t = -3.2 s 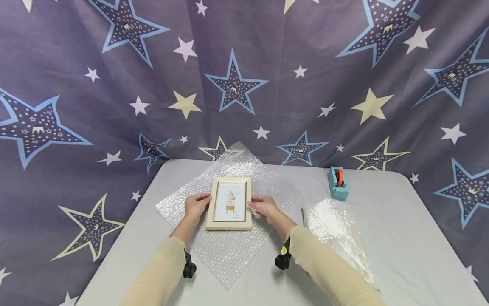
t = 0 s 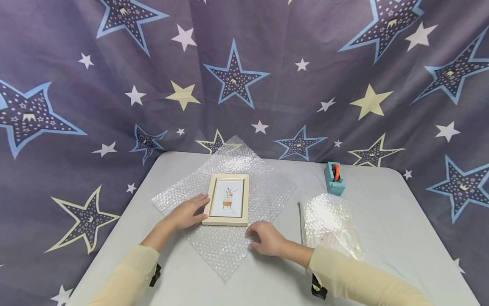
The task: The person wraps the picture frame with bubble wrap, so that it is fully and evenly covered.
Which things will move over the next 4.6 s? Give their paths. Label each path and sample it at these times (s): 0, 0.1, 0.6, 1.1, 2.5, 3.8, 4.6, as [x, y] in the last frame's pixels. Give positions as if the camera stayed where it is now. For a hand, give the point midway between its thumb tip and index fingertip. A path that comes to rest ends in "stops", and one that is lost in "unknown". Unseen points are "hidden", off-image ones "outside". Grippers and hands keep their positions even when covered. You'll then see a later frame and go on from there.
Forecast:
clear square bubble wrap sheet: [225, 207] [226, 206] [226, 206] [226, 192] stops
left hand: [204, 207] [204, 207] [203, 207] [204, 198] [206, 204] [207, 168] [204, 168]
right hand: [243, 239] [241, 243] [237, 245] [241, 217] [231, 217] [235, 215] [235, 215]

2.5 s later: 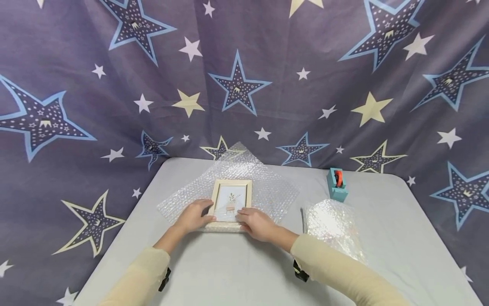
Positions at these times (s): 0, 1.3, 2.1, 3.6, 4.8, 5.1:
clear square bubble wrap sheet: [229, 196] [231, 196] [230, 196] [230, 198] [229, 205] [228, 205]
left hand: [210, 209] [211, 173] [207, 173] [229, 161] [226, 210] [226, 215]

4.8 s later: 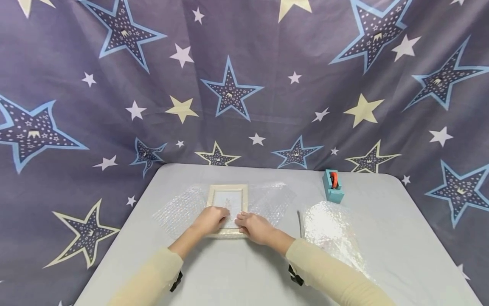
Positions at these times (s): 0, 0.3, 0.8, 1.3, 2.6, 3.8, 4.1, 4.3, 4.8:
clear square bubble wrap sheet: [225, 209] [225, 210] [225, 210] [225, 211] [221, 210] [212, 209] stops
left hand: [223, 215] [222, 220] [224, 223] [225, 224] [225, 223] [221, 220] [219, 205] stops
right hand: [233, 225] [233, 225] [234, 224] [244, 220] [260, 202] [225, 216] [224, 216] [224, 215] [234, 209]

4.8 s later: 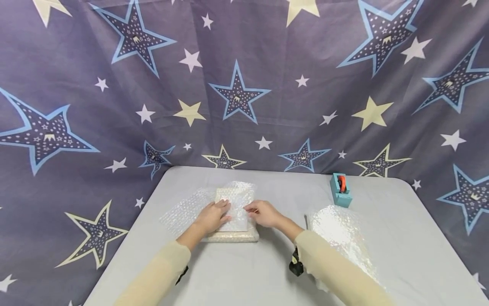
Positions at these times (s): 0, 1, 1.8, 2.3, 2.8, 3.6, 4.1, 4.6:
left hand: [226, 210] [226, 209] [227, 212] [226, 212] [227, 212] [228, 213] [225, 211] [180, 205]
right hand: [241, 212] [240, 224] [243, 204] [244, 205] [242, 205] [233, 219] stops

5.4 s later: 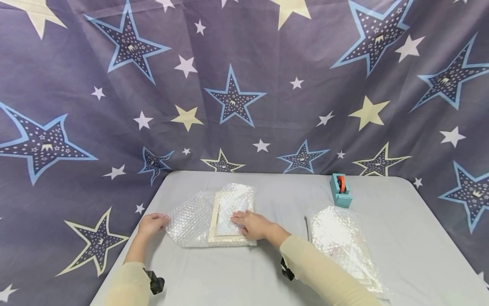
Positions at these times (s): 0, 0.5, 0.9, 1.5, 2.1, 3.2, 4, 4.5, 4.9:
clear square bubble wrap sheet: [216, 217] [219, 217] [227, 215] [231, 215] stops
left hand: [164, 218] [172, 204] [197, 195] [223, 200] [226, 205] [229, 205] [222, 219] [218, 204] [223, 202]
right hand: [231, 223] [231, 223] [232, 223] [232, 223] [233, 223] [241, 225] stops

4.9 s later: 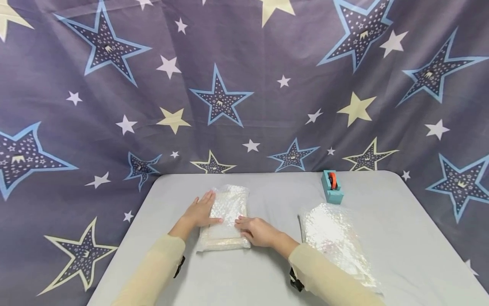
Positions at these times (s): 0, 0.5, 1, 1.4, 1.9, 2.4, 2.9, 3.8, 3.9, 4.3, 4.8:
left hand: [214, 205] [215, 205] [220, 218] stops
right hand: [234, 228] [234, 228] [233, 229] [233, 228] [248, 220] [284, 193] [320, 178] [330, 193] [330, 193] [330, 190] [330, 186]

